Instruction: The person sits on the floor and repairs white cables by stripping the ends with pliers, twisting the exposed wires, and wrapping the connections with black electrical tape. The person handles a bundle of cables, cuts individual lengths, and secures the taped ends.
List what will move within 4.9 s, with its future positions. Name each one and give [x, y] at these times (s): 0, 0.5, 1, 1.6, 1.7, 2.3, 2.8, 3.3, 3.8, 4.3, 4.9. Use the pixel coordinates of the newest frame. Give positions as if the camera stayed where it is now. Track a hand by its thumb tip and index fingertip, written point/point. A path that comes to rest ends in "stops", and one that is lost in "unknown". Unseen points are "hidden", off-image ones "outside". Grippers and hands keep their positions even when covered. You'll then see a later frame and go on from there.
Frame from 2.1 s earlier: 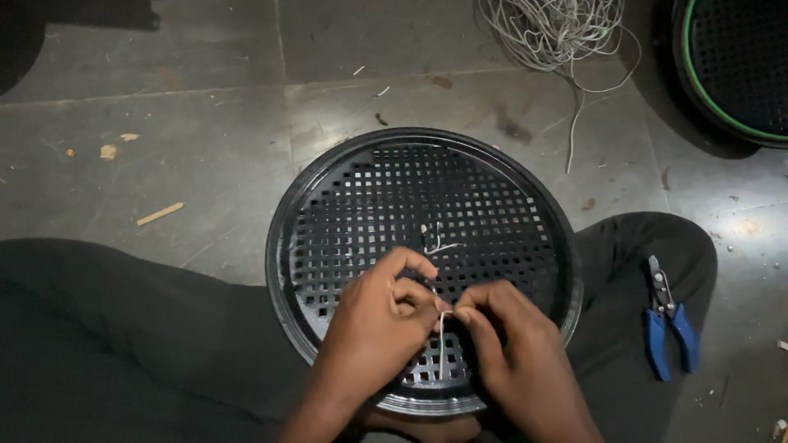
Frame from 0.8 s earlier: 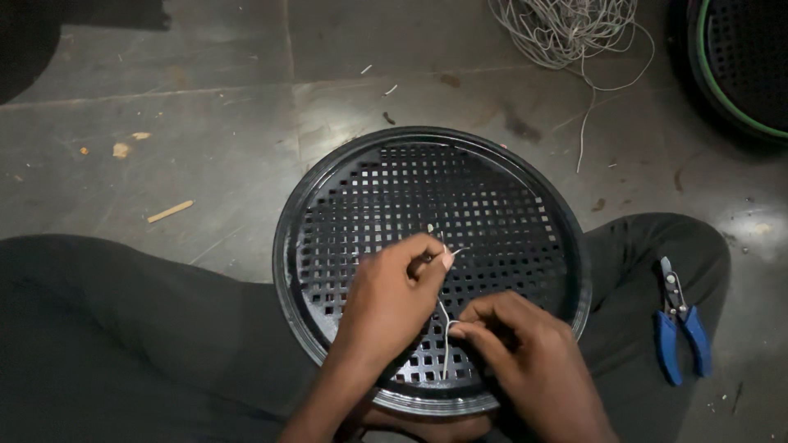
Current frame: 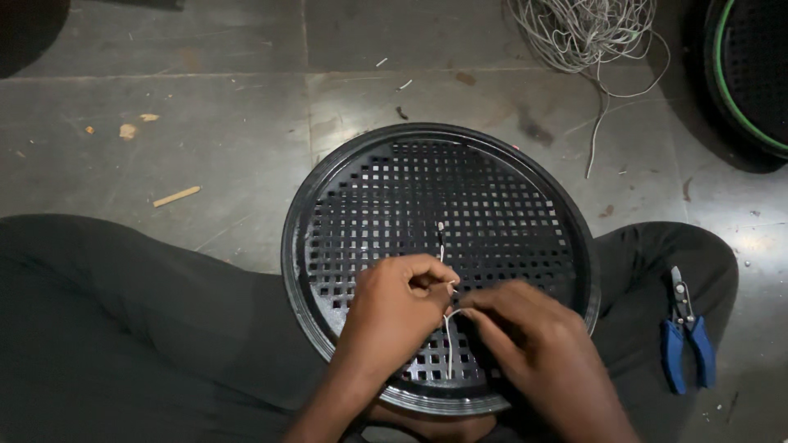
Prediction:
spliced white cable with connector: [447, 310] [433, 289] [386, 272] [325, 288] [326, 288] [354, 274] [307, 286] [257, 280] [247, 287] [227, 280] [225, 276]
left hand: [446, 287]/[452, 281] [429, 276]/[436, 268] [385, 273]/[387, 256] [309, 277]/[314, 269] [311, 278]/[318, 273] [345, 273]/[347, 262] [291, 285]/[300, 274] [250, 280]/[259, 268] [229, 288]/[239, 273] [208, 285]/[218, 269] [202, 289]/[211, 258]
right hand: [476, 322]/[475, 301] [446, 289]/[450, 275] [400, 272]/[396, 281] [344, 284]/[339, 291] [344, 284]/[339, 291] [370, 274]/[379, 286] [327, 280]/[334, 302] [286, 299]/[265, 269] [265, 300]/[274, 289] [269, 310]/[254, 269] [246, 305]/[248, 282]

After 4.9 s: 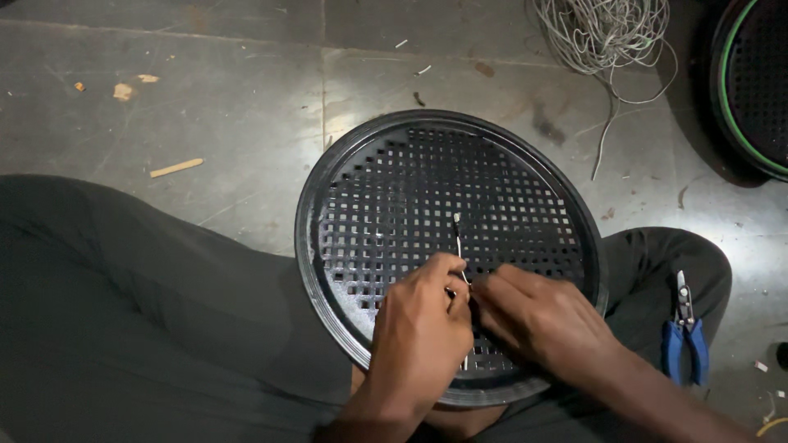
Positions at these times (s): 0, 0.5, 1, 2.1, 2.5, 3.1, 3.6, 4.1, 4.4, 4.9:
spliced white cable with connector: [468, 285] [492, 297] [448, 303] [375, 324] [409, 350] [395, 350] [397, 338] [361, 327] [385, 333] [367, 331]
left hand: [457, 300]/[458, 264] [484, 308]/[473, 268] [444, 312]/[431, 274] [368, 340]/[355, 288] [404, 364]/[398, 319] [392, 362]/[395, 334] [380, 366]/[390, 331] [354, 352]/[361, 319] [365, 356]/[371, 321] [356, 354]/[352, 301]
right hand: [485, 318]/[485, 292] [500, 296]/[503, 320] [489, 344]/[463, 303] [387, 330]/[391, 301] [404, 326]/[407, 314] [448, 392]/[401, 357] [430, 378]/[420, 350] [405, 376]/[387, 333] [402, 348]/[412, 348] [412, 378]/[377, 339]

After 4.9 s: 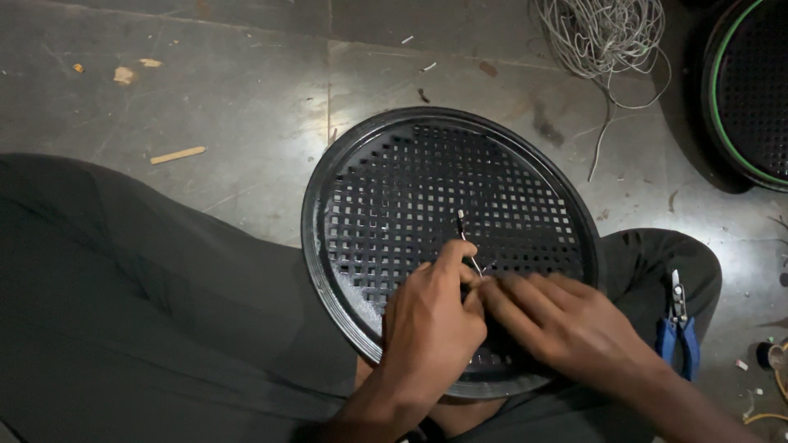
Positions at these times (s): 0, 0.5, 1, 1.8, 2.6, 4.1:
spliced white cable with connector: [481, 278] [482, 281] [486, 284] [495, 271] [580, 259] [678, 278]
left hand: [476, 297]/[467, 248] [474, 293]/[465, 242] [482, 294]/[469, 244] [488, 287]/[479, 238] [588, 270]/[574, 232] [690, 305]/[665, 245]
right hand: [523, 324]/[493, 285] [516, 299]/[523, 288] [499, 292]/[509, 299] [518, 305]/[516, 274] [590, 267]/[580, 260] [692, 290]/[688, 257]

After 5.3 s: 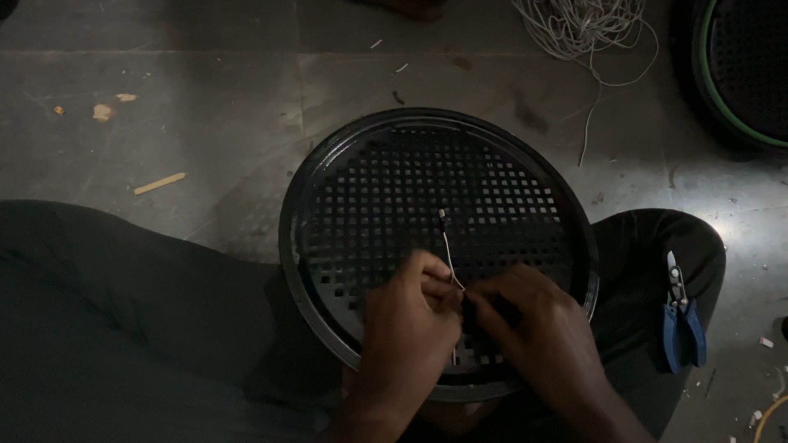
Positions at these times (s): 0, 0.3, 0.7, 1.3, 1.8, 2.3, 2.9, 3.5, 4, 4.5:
spliced white cable with connector: [462, 287] [454, 284] [447, 282] [449, 279] [448, 279] [449, 282] [445, 278] [445, 282] [446, 282] [451, 281]
left hand: [458, 295]/[452, 278] [452, 292]/[441, 270] [443, 289]/[434, 270] [443, 281]/[434, 262] [442, 282]/[433, 258] [444, 284]/[433, 261] [445, 286]/[433, 264] [441, 287]/[428, 264] [440, 286]/[422, 258] [445, 291]/[429, 261]
right hand: [479, 305]/[477, 286] [471, 301]/[471, 286] [461, 298]/[462, 281] [466, 296]/[464, 277] [464, 293]/[461, 277] [468, 304]/[459, 282] [486, 308]/[455, 276] [479, 310]/[458, 283] [460, 299]/[461, 290] [496, 313]/[469, 276]

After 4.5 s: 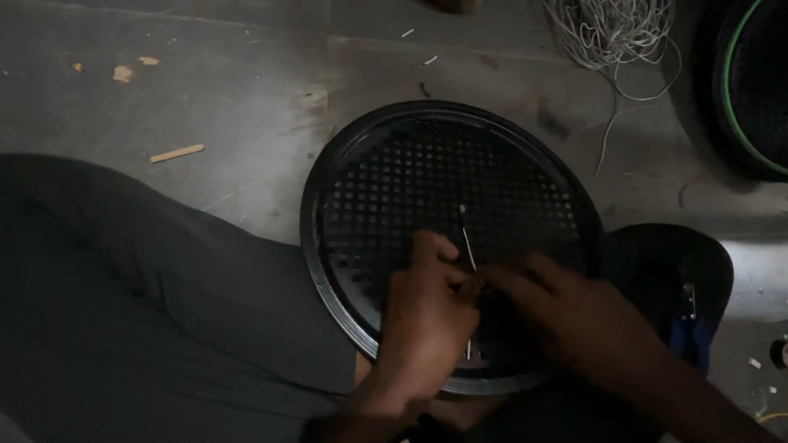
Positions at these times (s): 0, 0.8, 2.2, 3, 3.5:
spliced white cable with connector: [477, 277] [505, 291] [684, 345] [773, 375] outside
left hand: [473, 287]/[456, 253] [505, 303]/[483, 265] [710, 359]/[687, 328] outside outside
right hand: [522, 316]/[493, 273] [529, 308]/[534, 295] [728, 382]/[710, 347] outside outside

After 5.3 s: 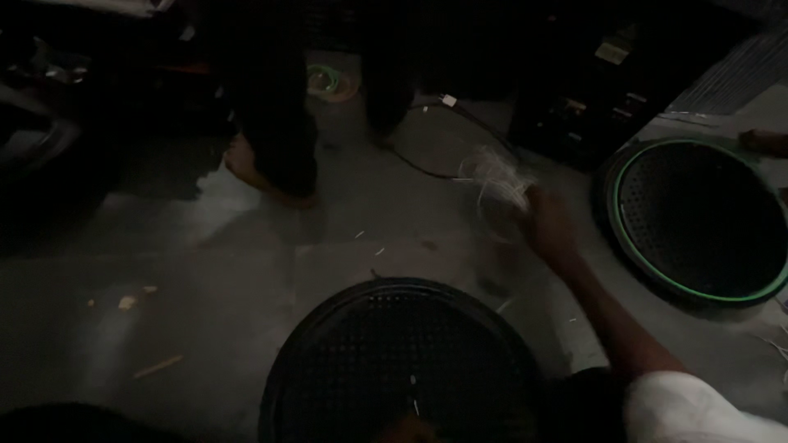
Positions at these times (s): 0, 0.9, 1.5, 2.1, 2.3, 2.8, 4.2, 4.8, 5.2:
spliced white cable with connector: [416, 409] outside outside stops
tangled bundle of white cable: [497, 185] [246, 380] [343, 396] [346, 396] [341, 395] [358, 363] [350, 423] [290, 396] [297, 403]
left hand: outside/[411, 429] outside/[191, 432] [322, 380]/[317, 371] [313, 363]/[318, 375] [312, 369]/[314, 377] [344, 407]/[326, 377] [317, 433]/[317, 415] [231, 350]/[256, 334] [254, 347]/[284, 334]
right hand: [504, 208]/[523, 189] outside/[406, 373] [415, 369]/[399, 371] [519, 341]/[495, 340] [453, 394]/[451, 364] [411, 372]/[403, 354] [524, 328]/[499, 293] [627, 312]/[620, 289] [449, 353]/[441, 335]

